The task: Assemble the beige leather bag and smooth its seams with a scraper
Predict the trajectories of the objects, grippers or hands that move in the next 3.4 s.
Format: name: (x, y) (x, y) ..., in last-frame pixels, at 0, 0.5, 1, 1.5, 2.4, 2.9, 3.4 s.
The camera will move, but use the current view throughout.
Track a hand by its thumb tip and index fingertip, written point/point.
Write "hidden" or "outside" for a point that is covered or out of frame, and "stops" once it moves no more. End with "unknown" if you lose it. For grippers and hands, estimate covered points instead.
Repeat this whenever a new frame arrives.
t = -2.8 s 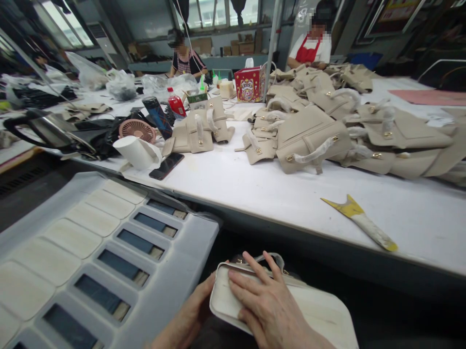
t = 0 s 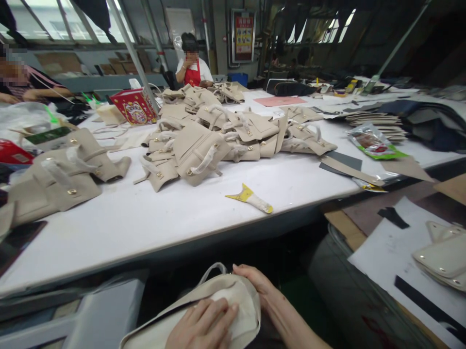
beige leather bag: (200, 318) (196, 321) (184, 328) (206, 323) (198, 322) (194, 326) (191, 327)
left hand: (221, 327)/(237, 308) (228, 328)/(238, 311) (232, 313)/(239, 312) (236, 281)/(249, 288) (238, 287)/(248, 286) (234, 295)/(245, 288) (202, 312)/(226, 293)
right hand: (230, 262)/(235, 271) (235, 258)/(237, 274) (248, 307)/(249, 314) (250, 293)/(248, 306) (239, 287)/(240, 308) (232, 289)/(242, 312) (225, 296)/(243, 310)

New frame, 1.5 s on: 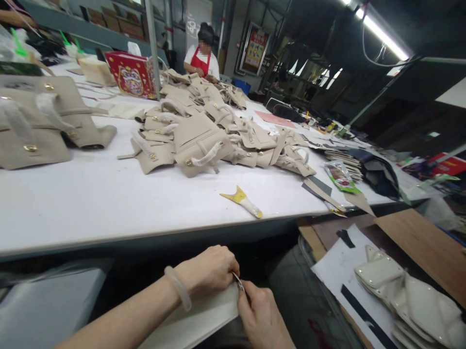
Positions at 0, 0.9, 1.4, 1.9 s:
beige leather bag: (193, 318) (186, 316) (182, 320) (180, 321)
left hand: (229, 277)/(239, 285) (231, 283)/(237, 283) (227, 290)/(235, 285) (197, 304)/(218, 288)
right hand: (240, 289)/(235, 303) (236, 282)/(229, 304) (230, 283)/(231, 307) (223, 289)/(232, 306)

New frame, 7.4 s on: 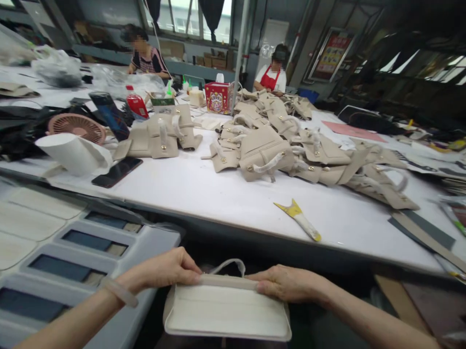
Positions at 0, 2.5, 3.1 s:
left hand: (201, 281)/(203, 286) (253, 317)/(248, 330) (253, 321)/(249, 332)

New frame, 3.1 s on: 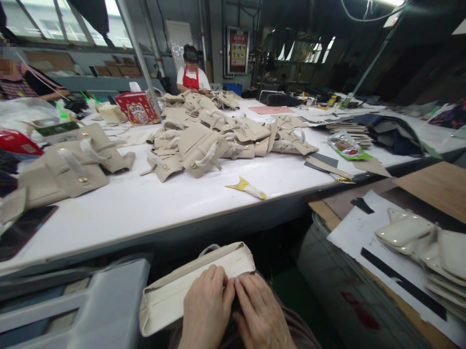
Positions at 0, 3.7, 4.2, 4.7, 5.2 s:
beige leather bag: (198, 289) (215, 260) (222, 262) (217, 264) (221, 266)
yellow scraper: (247, 188) (265, 239) (269, 249) (273, 259) (263, 292)
left hand: (226, 279)/(226, 289) (242, 214)/(253, 227) (268, 231)/(262, 268) (265, 249)/(262, 264) (245, 271)/(265, 258)
right hand: (246, 309)/(236, 285) (256, 234)/(255, 244) unknown

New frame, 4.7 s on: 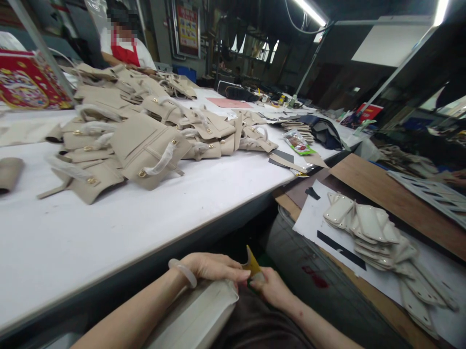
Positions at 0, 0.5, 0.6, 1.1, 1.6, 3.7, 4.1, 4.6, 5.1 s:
yellow scraper: (254, 270) (252, 321) (250, 321) (245, 317) (232, 313) (239, 252) (245, 252) (237, 260) (239, 264)
left hand: (253, 277)/(247, 288) (232, 310)/(248, 277) (234, 307)/(248, 275) (237, 300)/(246, 265) (236, 301)/(247, 253) (223, 273)/(221, 292) (222, 276)/(207, 246) (224, 272)/(228, 268) (226, 269)/(226, 271)
right hand: (246, 279)/(249, 280) (249, 319)/(249, 325) (247, 316)/(247, 323) (239, 314)/(237, 325) (229, 303)/(225, 323) (232, 255)/(233, 256) (235, 249)/(244, 253) (219, 257)/(230, 252) (218, 259)/(231, 256)

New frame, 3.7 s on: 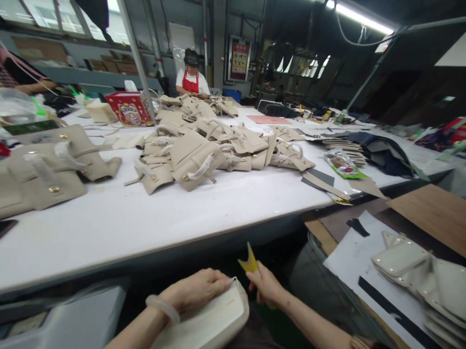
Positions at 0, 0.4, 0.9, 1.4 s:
beige leather bag: (204, 320) (208, 319) (208, 310) (209, 316)
yellow scraper: (253, 269) (259, 269) (250, 275) (251, 280)
left hand: (233, 282)/(229, 301) (232, 286)/(224, 253) (235, 282)/(239, 280) (236, 280)/(237, 283)
right hand: (246, 269)/(247, 271) (248, 263)/(258, 271) (232, 266)/(244, 265) (232, 268)/(245, 270)

